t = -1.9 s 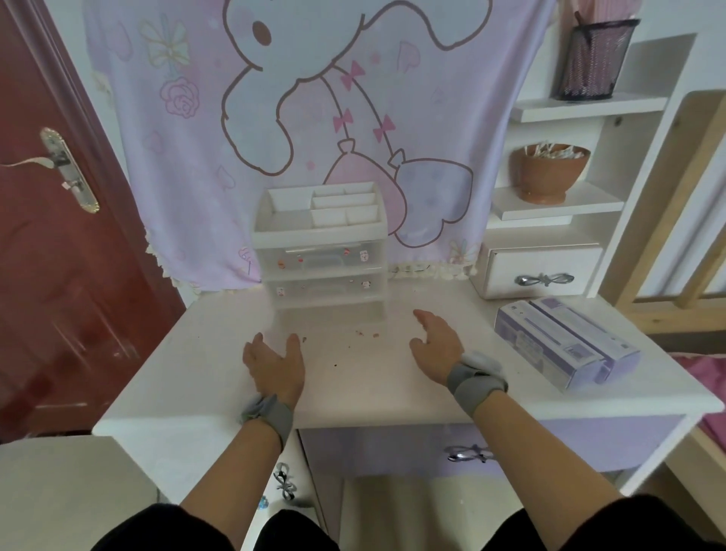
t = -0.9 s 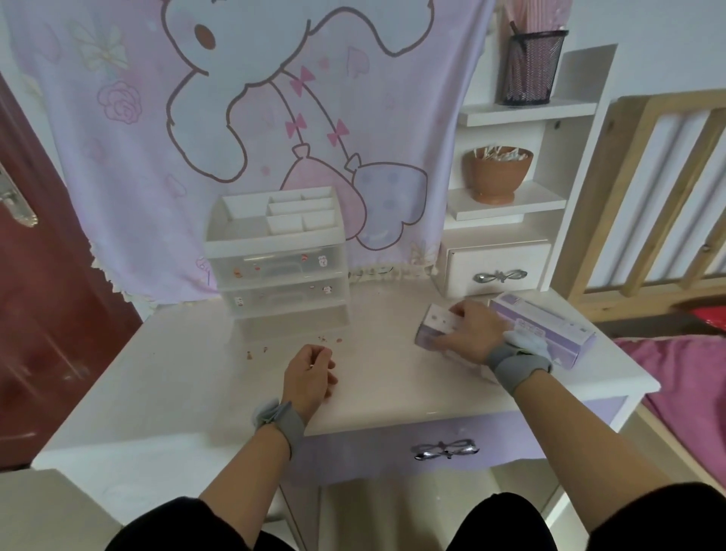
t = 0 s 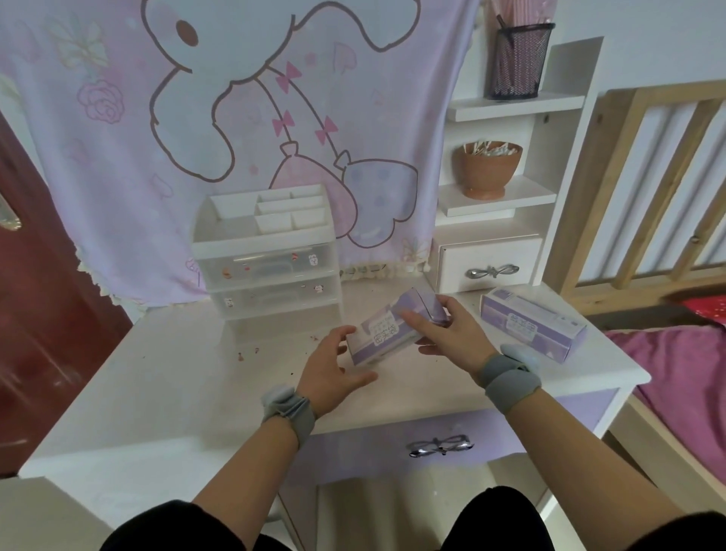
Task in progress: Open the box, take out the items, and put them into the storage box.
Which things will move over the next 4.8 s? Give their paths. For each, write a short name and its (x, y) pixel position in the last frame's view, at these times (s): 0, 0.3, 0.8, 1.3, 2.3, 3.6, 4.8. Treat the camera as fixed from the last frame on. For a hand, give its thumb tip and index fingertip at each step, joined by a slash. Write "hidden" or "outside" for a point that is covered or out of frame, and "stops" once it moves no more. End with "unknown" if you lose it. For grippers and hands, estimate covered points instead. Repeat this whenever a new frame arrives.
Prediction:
purple and white carton: (395, 325) (386, 332) (370, 352) (369, 352) (362, 341) (361, 354) (352, 357)
left hand: (376, 369)/(356, 328) (352, 349)/(348, 334) (355, 382)/(345, 334) (350, 373)/(347, 331) (345, 369)/(344, 335) (342, 379)/(340, 337) (336, 376)/(324, 331)
right hand: (407, 314)/(420, 301) (415, 310)/(416, 297) (408, 356)/(396, 336) (399, 359)/(401, 318) (409, 344)/(416, 358) (392, 361)/(391, 333) (387, 362)/(378, 347)

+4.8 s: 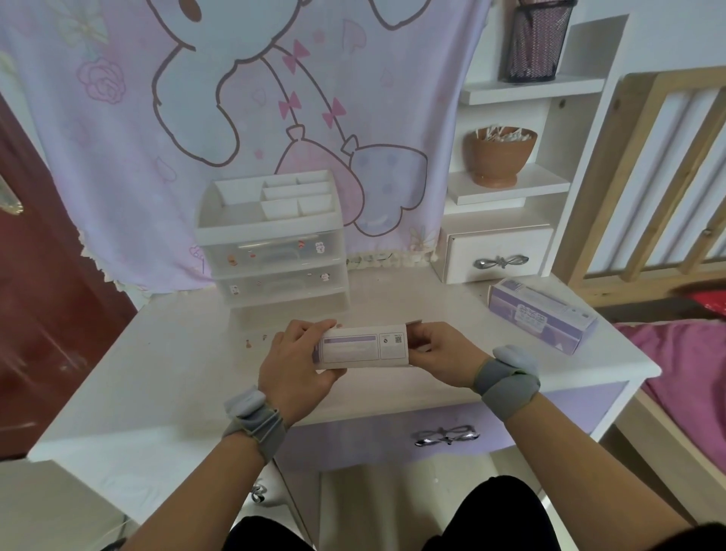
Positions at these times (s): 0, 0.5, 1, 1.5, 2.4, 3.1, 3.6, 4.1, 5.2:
purple and white carton: (361, 347) (350, 349) (352, 344) (341, 337) (368, 328) (368, 328) (368, 328) (368, 328) (445, 325)
white plastic-wrapped packet: hidden (402, 348) (406, 340) (451, 281) (302, 303) (284, 314) (269, 313) (275, 318) (303, 305)
left hand: (343, 365)/(331, 320) (332, 361)/(322, 318) (338, 364)/(326, 318) (328, 362)/(310, 322) (269, 357)/(257, 333) (257, 359)/(258, 331) (250, 345)/(221, 323) (247, 345)/(225, 329) (400, 312)/(380, 315)
right hand: (395, 352)/(385, 336) (409, 354)/(399, 346) (398, 352)/(397, 333) (479, 295)/(481, 294) (322, 301)/(321, 288) (312, 305)/(323, 307) (283, 314)/(291, 327) (293, 312)/(305, 315) (460, 349)/(464, 307)

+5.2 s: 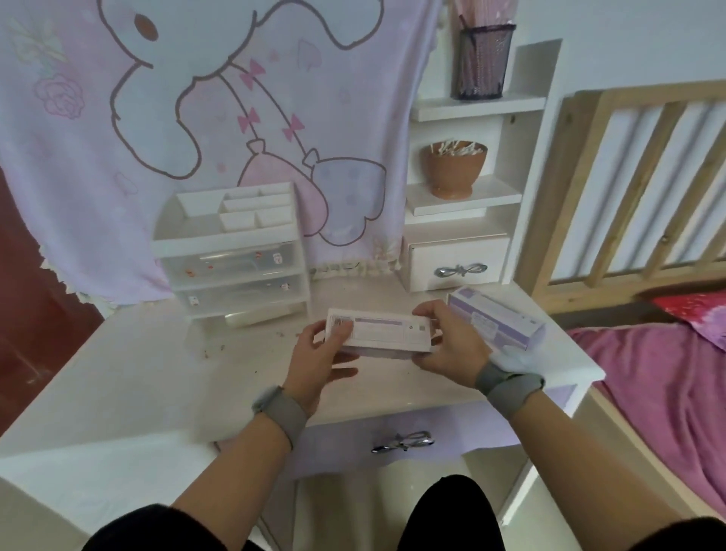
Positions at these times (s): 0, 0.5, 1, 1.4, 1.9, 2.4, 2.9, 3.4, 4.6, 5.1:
purple and white carton: (378, 334) (402, 304) (342, 304) stops
purple and white carton: (497, 319) (498, 322) (495, 327) (447, 323) (418, 337) (394, 329) (389, 330) (386, 331) (348, 338) (334, 340)
left hand: (349, 321)/(337, 324) (390, 324)/(366, 291) (364, 332)/(343, 289) (379, 326)/(374, 304) (383, 318)/(383, 305) (362, 314)/(359, 290) (377, 352)/(390, 312) (401, 362)/(380, 333) (347, 370)/(342, 315) (319, 310)/(318, 283)
right hand: (411, 356)/(416, 315) (501, 351)/(520, 317) (506, 339)/(526, 312) (463, 353)/(478, 321) (439, 362)/(441, 329) (403, 363)/(420, 338) (440, 361)/(419, 340) (462, 310)/(453, 279) (391, 282)/(386, 272) (373, 280)/(366, 271)

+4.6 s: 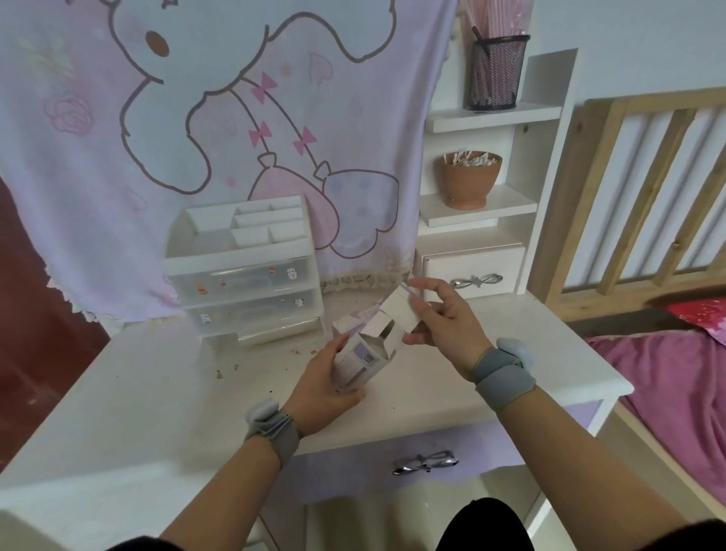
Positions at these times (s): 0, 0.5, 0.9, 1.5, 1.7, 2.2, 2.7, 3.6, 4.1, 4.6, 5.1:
purple and white carton: (365, 354) (350, 358) (352, 359) (357, 366) (366, 366) (365, 369) (368, 370) (366, 367) (352, 370) (355, 361) (359, 364)
blue plastic-wrapped packet: hidden hidden (356, 328) (377, 334) (386, 334) (386, 336) (391, 351) hidden hidden hidden hidden
left hand: (367, 390)/(360, 332) (338, 328)/(337, 300) (338, 315)/(337, 333) (354, 326)/(347, 342) (363, 326)/(361, 340) (371, 329)/(374, 340) (370, 336)/(376, 344) (353, 396)/(357, 339) (324, 377)/(337, 338) (319, 357)/(336, 323) (327, 363)/(341, 327)
right hand: (412, 298)/(405, 287) (393, 295)/(385, 287) (394, 316)/(375, 300) (387, 345)/(398, 347) (404, 341)/(397, 352) (401, 344)/(388, 343) (408, 355)/(374, 347) (394, 362)/(383, 372) (386, 384)/(372, 382) (383, 377)/(374, 365) (391, 373)/(387, 372)

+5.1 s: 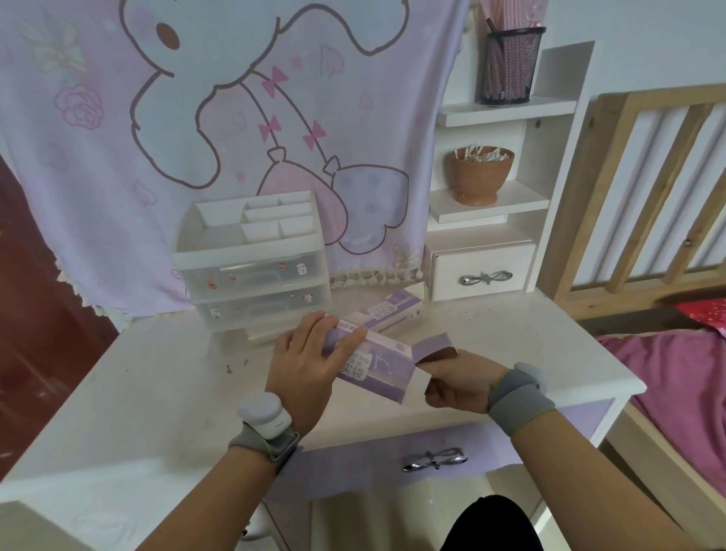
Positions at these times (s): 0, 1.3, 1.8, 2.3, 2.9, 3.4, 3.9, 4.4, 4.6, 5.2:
purple and white carton: (370, 360) (347, 365) (341, 363) (364, 362) (387, 374) stops
blue plastic-wrapped packet: hidden (398, 365) (402, 358) (475, 311) (395, 294) (281, 327) (274, 340) (277, 337) (277, 337) hidden
clear plastic organizer drawer: (247, 349) (247, 349) (247, 349) (247, 349) (247, 349) (247, 349) (247, 349) (243, 339) (261, 338) (275, 329)
left hand: (338, 359)/(352, 322) (312, 383)/(327, 336) (319, 379)/(317, 334) (348, 390)/(339, 349) (274, 362)/(252, 326) (234, 374)/(211, 351) (231, 373)/(216, 354) (241, 363)/(207, 340) (237, 358)/(204, 336) (238, 334)/(201, 330)
right hand: (402, 370)/(398, 368) (392, 371)/(387, 356) (395, 362)/(397, 347) (503, 321)/(510, 312) (420, 300)/(425, 288) (296, 324)/(301, 316) (300, 340)/(311, 342) (326, 349)/(339, 295) (329, 349)/(340, 289) (335, 306)/(351, 283)

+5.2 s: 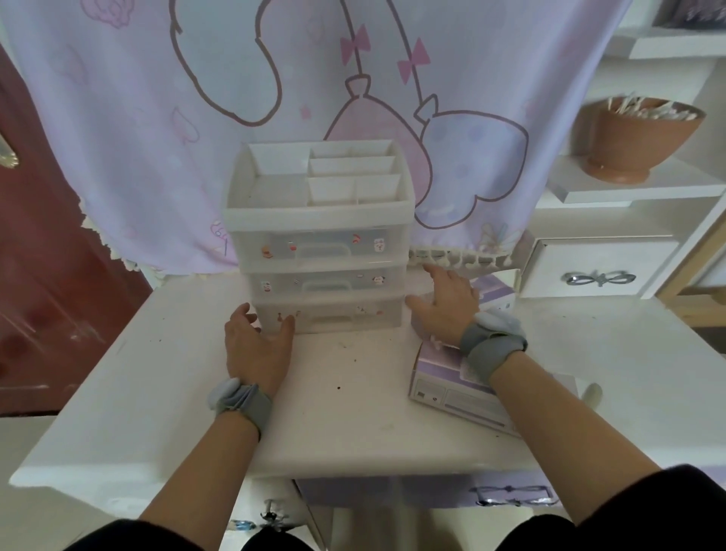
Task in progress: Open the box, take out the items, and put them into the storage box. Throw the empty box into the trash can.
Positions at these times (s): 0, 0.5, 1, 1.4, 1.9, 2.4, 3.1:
purple and white carton: (482, 298) (499, 313) (616, 348) (618, 355) (527, 397) outside outside
purple and white carton: (471, 391) (471, 391) (498, 409) (437, 399) (354, 368) outside outside
left hand: (289, 315)/(245, 304) (320, 354)/(278, 319) (485, 428)/(488, 356) (490, 443)/(493, 393) (397, 410)/(329, 362) outside outside
right hand: (407, 295)/(425, 265) (514, 348)/(513, 311) (547, 381)/(587, 396) (547, 383)/(584, 390) (471, 404)/(487, 338) (129, 530)/(187, 438) outside

